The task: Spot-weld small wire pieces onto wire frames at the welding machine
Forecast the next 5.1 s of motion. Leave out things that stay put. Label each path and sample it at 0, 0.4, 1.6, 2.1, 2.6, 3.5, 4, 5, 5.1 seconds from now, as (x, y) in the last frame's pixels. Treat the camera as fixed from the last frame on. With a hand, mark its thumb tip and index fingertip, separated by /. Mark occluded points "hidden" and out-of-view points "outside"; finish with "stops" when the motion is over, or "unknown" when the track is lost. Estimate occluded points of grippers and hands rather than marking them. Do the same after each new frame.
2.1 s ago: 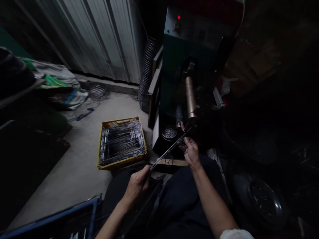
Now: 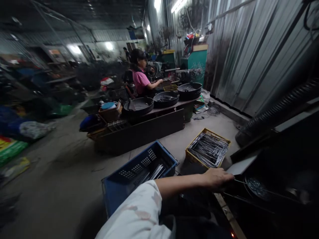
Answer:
rectangular wire frame: (259, 196) (262, 200) (267, 202) (297, 206) (318, 210) (310, 205) (310, 206) (297, 214) (266, 200)
left hand: (230, 189)/(231, 183) (232, 188)/(232, 182) (234, 192)/(237, 190) (253, 195)/(254, 199) (265, 197)/(266, 200) (267, 197)/(270, 199) (274, 197)/(271, 199) (256, 192)/(258, 195) (236, 181)/(237, 184)

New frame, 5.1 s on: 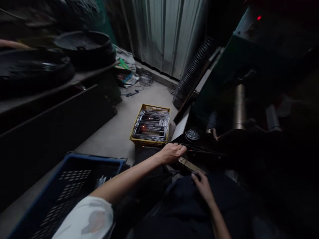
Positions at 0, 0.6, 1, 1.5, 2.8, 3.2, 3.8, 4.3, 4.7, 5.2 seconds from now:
rectangular wire frame: (200, 153) (149, 116) hidden hidden hidden hidden hidden hidden hidden hidden
rectangular wire frame: hidden hidden hidden (155, 186) hidden hidden (196, 177) (195, 168) (192, 160) (191, 159)
small U-shaped wire piece: hidden hidden hidden hidden hidden (273, 197) (241, 224) (218, 169) (203, 152) (204, 154)
left hand: (180, 151)/(182, 153) (130, 123)/(131, 124) (135, 133)/(134, 134) (143, 182)/(142, 181) unknown
right hand: (192, 174)/(192, 177) (221, 192)/(221, 188) (230, 187)/(231, 188) (233, 186)/(233, 187) (277, 170)/(278, 169) (276, 203)/(270, 196) (242, 213)/(248, 211) (226, 160)/(224, 163) (210, 145)/(209, 147) (211, 147)/(210, 150)

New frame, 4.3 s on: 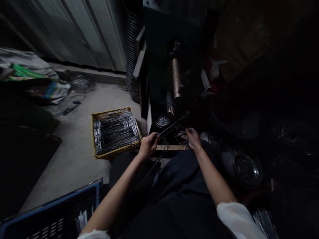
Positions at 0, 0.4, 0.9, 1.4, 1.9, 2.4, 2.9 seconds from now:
rectangular wire frame: (163, 145) (159, 140) (157, 140) (153, 143) (146, 150) (155, 158) (173, 158)
small U-shaped wire piece: (183, 136) (168, 130) (169, 131) (189, 137) (200, 152) (185, 151) (168, 139)
left hand: (159, 136)/(160, 138) (150, 139)/(152, 140) (148, 141)/(150, 142) (135, 141)/(138, 140) (130, 167)/(135, 164) (141, 197)/(138, 181) (153, 200)/(147, 177)
right hand: (186, 126)/(187, 130) (170, 121)/(172, 123) (171, 123)/(173, 125) (193, 129)/(194, 132) (204, 142)/(207, 139) (185, 141)/(189, 139) (170, 130)/(174, 130)

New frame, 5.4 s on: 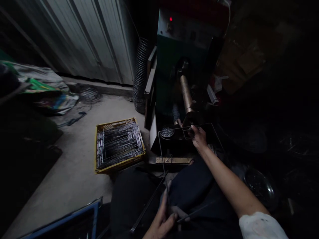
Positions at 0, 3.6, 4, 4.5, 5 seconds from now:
rectangular wire frame: hidden (183, 169) (186, 160) (187, 158) (186, 155)
small U-shaped wire piece: (188, 133) (178, 136) (183, 132) (184, 131) (184, 127)
straight wire rod: hidden hidden (227, 161) (188, 160) (189, 155)
right hand: (192, 125)/(194, 128) (237, 174)/(239, 174) (250, 186)/(243, 181) (203, 192)/(193, 173) (202, 189)/(193, 170)

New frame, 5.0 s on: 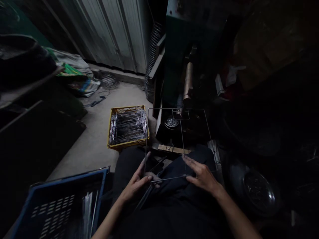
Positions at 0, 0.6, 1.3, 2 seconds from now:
rectangular wire frame: (179, 143) (179, 138) (179, 107) (178, 96)
small U-shaped wire piece: (181, 115) (181, 112) (177, 87) (177, 78)
straight wire rod: (183, 143) (183, 137) (180, 109) (180, 99)
left hand: (152, 175)/(147, 155) (152, 167)/(148, 150) (154, 125)/(151, 111) (155, 113)/(152, 102)
right hand: (190, 176)/(183, 157) (190, 170)/(183, 151) (186, 129)/(187, 114) (186, 117)/(188, 106)

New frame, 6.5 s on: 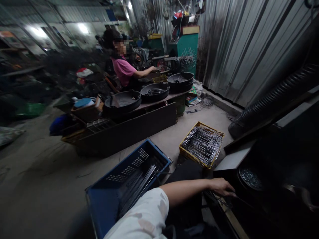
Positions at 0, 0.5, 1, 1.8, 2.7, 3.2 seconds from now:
rectangular wire frame: (244, 204) (243, 207) (247, 191) (255, 197) (267, 195) hidden
left hand: (236, 198)/(234, 196) (224, 199)/(227, 199) (217, 181)/(217, 183) (223, 185)/(224, 188) (226, 184)/(232, 188) unknown

